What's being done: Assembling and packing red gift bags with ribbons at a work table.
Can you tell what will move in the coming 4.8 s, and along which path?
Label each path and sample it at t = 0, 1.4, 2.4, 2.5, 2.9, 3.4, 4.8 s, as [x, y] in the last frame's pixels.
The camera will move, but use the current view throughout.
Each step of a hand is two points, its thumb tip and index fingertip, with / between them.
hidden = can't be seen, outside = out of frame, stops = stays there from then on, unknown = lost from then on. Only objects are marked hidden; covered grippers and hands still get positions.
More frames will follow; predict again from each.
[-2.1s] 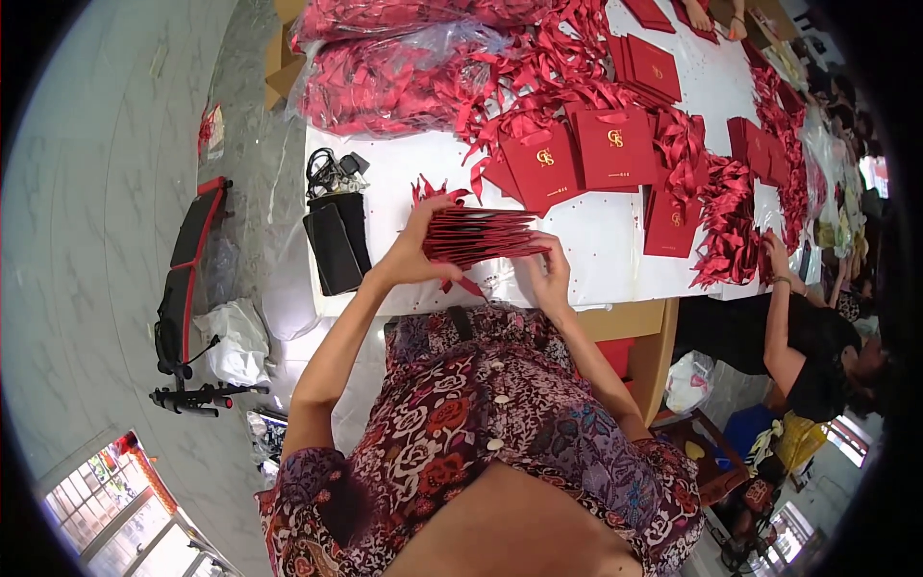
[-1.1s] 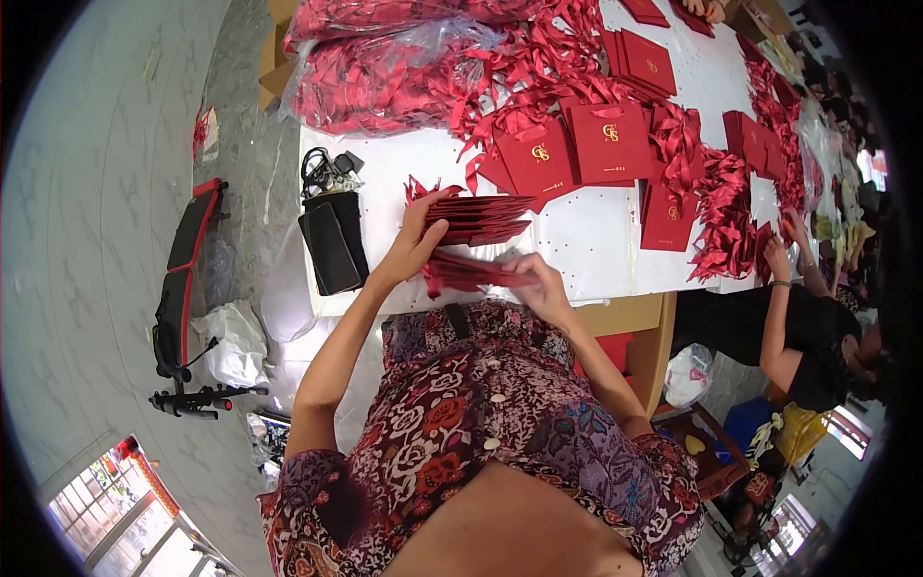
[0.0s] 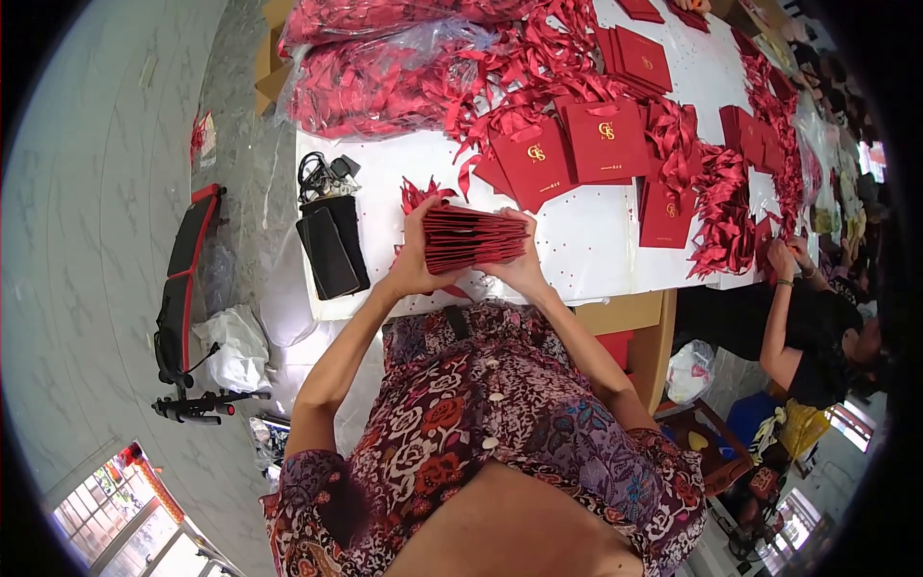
stack of red gift bags with ribbon handles: [475, 238] [470, 235] [462, 243] [466, 241] [465, 250] [463, 266] [467, 240]
small bunch of red gift bags with ribbons: [531, 163] [531, 163] [526, 165] [532, 164] [519, 170] [468, 217] hidden
left hand: [465, 269]/[435, 198] [461, 259]/[437, 215] [454, 266]/[435, 225] [456, 267]/[437, 225] [453, 272]/[438, 232] [443, 288]/[441, 246] [450, 266]/[440, 223]
right hand: [473, 267]/[508, 212] [506, 256]/[528, 229] [531, 190]/[547, 195] [530, 184]/[553, 190] [521, 194]/[523, 198] [505, 226]/[504, 228] [481, 267]/[498, 216]

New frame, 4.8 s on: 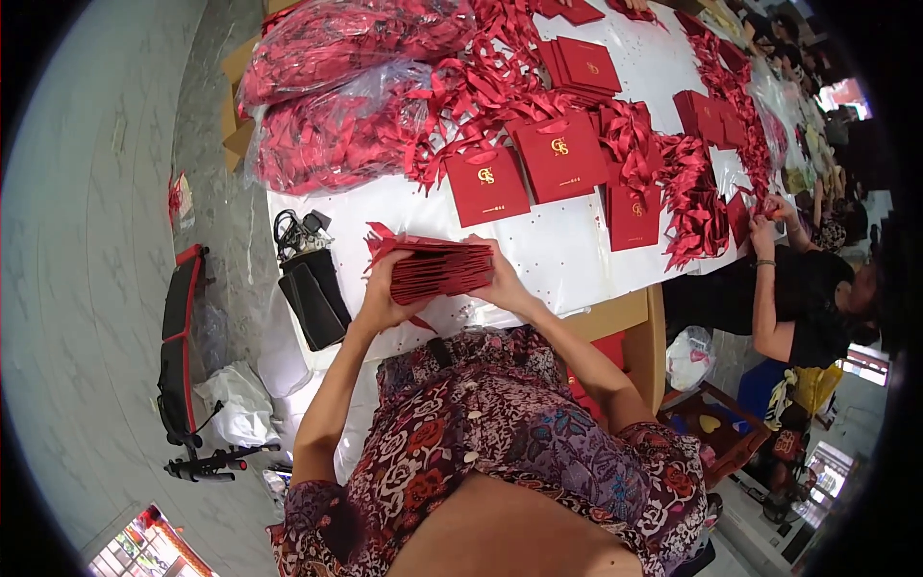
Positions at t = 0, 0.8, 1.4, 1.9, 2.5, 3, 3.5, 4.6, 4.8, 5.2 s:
stack of red gift bags with ribbon handles: [440, 270] [448, 266] [555, 287] [558, 297] [576, 283] [564, 257] [560, 261] [564, 266] [557, 293] [557, 293]
left hand: [428, 298]/[410, 258] [434, 288]/[410, 245] [501, 286]/[495, 222] [520, 270]/[499, 255] [549, 264]/[535, 226] [536, 242]/[519, 212] [535, 256]/[503, 220] [450, 246]/[449, 212] [445, 237]/[439, 201] [393, 216]/[377, 189]
right hand: [458, 293]/[466, 242] [448, 291]/[468, 244] [543, 290]/[566, 280] [538, 329]/[554, 314] [578, 289]/[571, 279] [576, 265]/[576, 263] [582, 270]/[598, 272] [533, 240]/[571, 219] [547, 250]/[583, 235] [448, 269]/[447, 252]

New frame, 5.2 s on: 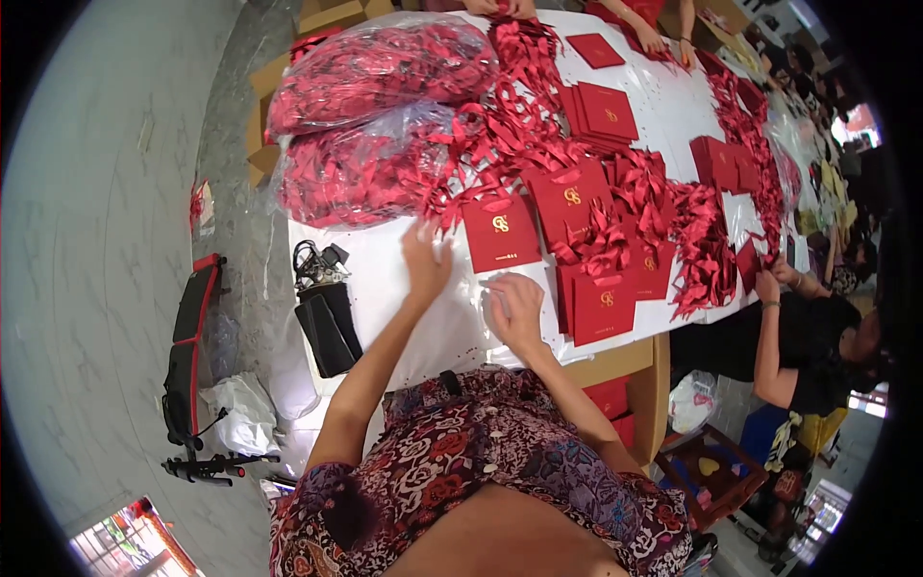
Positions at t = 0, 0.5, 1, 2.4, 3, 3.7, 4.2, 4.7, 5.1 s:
clear plastic ribbon bag: [363, 170] [345, 179] [366, 172] [389, 132] [366, 95] [308, 115] [228, 89] [288, 207] [279, 266]
bundle of red ribbons: [359, 179] [359, 179] [370, 178] [391, 150] [410, 146] [431, 149] [415, 166] [431, 160] [432, 167]
left hand: [447, 242]/[434, 215] [275, 198]/[249, 203] [277, 153]/[285, 155] [254, 82]/[278, 84] outside [334, 107]/[341, 94] [244, 80]/[261, 61] [276, 220]/[278, 198] [264, 285]/[268, 259]
right hand: [496, 297]/[496, 280] [436, 284]/[432, 269] [468, 291]/[464, 276] [508, 96]/[500, 93] [448, 33]/[434, 33] [449, 167]/[442, 132] [455, 183]/[458, 160] [419, 178]/[425, 166] [455, 182]/[457, 150]

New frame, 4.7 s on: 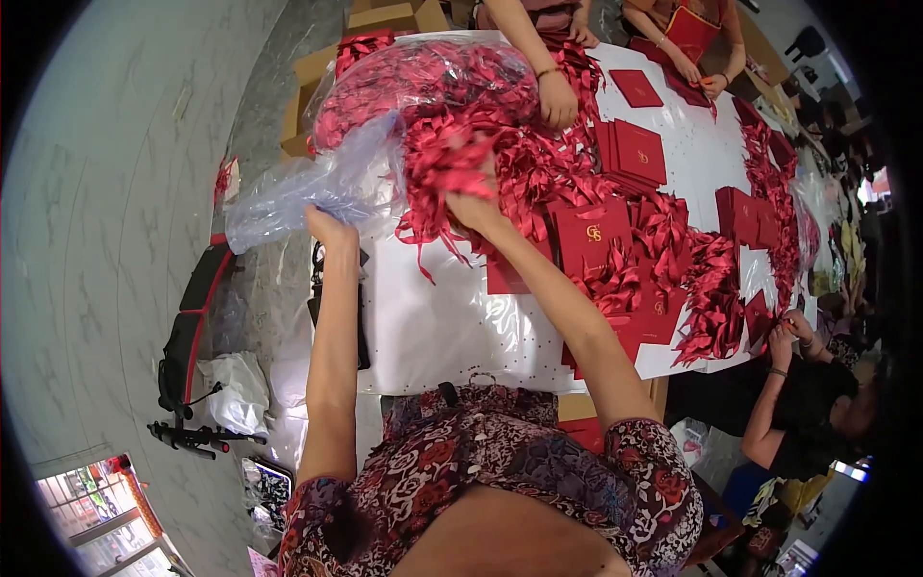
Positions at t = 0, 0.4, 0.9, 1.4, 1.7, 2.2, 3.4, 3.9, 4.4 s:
clear plastic ribbon bag: [320, 188] [303, 239] [323, 313] [377, 310] [395, 319] [436, 284] [381, 307] [388, 446] hidden
bundle of red ribbons: [459, 170] [458, 178] [550, 174] stops
clear plastic bag full of red ribbons: [425, 87] [425, 87] [425, 87] [419, 85] [391, 87] [383, 176] [370, 199] stops
left hand: [305, 199]/[311, 180] [283, 257]/[291, 233] [301, 312]/[300, 300] [345, 317]/[333, 298] [361, 314]/[354, 295] [383, 275]/[383, 257] [414, 319]/[394, 304] [384, 434]/[384, 433] [408, 404]/[411, 406]
right hand: [445, 185]/[452, 175] [476, 196]/[484, 166] [482, 148]/[494, 131] [532, 66]/[552, 64] [511, 13]/[514, 5] [423, 189]/[410, 176] [404, 308]/[394, 285] [426, 391]/[404, 387] [482, 351]/[471, 341]

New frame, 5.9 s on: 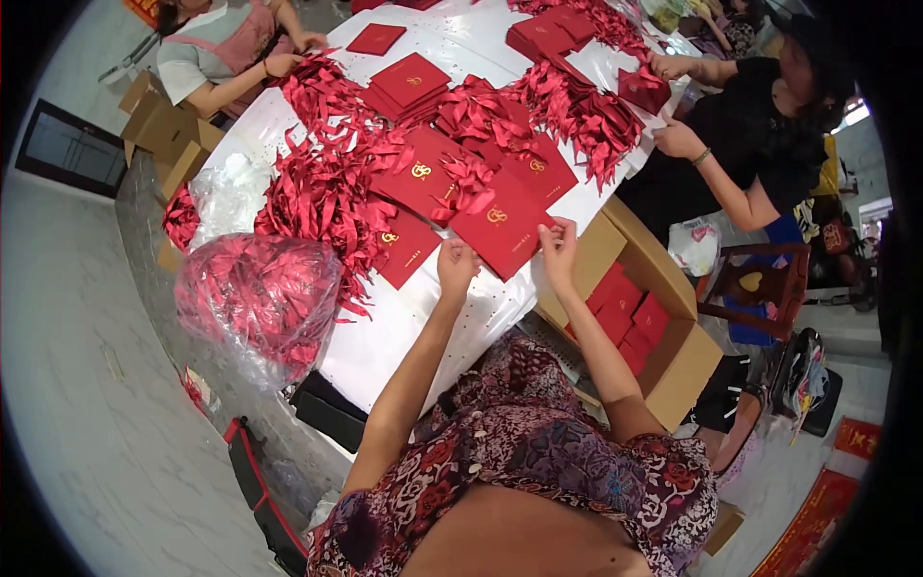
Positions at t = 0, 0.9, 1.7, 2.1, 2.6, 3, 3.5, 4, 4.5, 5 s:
stack of flat red gift bags without ribbons: hidden [630, 353] [620, 355] [618, 357] [618, 361] [615, 362] [643, 332] [483, 345] [420, 351] [422, 351]
left hand: [465, 240]/[462, 241] [490, 256]/[483, 233] [553, 377]/[555, 361] [555, 378]/[555, 360] [559, 389]/[560, 368] [551, 373]/[560, 353] [426, 341]/[405, 326] [440, 338]/[415, 324] [429, 314]/[369, 282] [436, 321]/[391, 294]
right hand: [543, 226]/[552, 218] [570, 273]/[571, 268] [603, 338]/[609, 328] [608, 346]/[611, 329] [609, 350]/[610, 331] [603, 362]/[609, 338] [639, 330]/[655, 313] [480, 309]/[491, 276] [439, 327]/[443, 278] [453, 322]/[470, 270]

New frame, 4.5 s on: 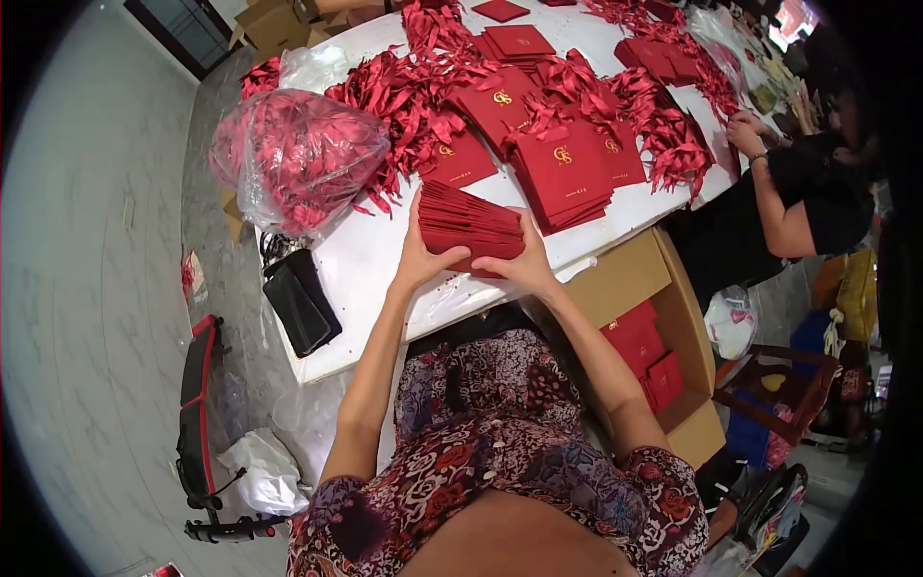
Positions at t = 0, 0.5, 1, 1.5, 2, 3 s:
stack of flat red gift bags without ribbons: [470, 229] [471, 234] [470, 232] [472, 231] [484, 235] [431, 245]
left hand: [467, 248]/[423, 189] [471, 255]/[438, 210] [473, 254]/[437, 214] [473, 261]/[436, 219] [434, 223]/[441, 205] [392, 266]/[383, 259]
right hand: [474, 260]/[499, 213] [490, 262]/[530, 214] [493, 256]/[518, 210] [495, 259]/[523, 226] [515, 266]/[523, 236] [433, 260]/[429, 252]

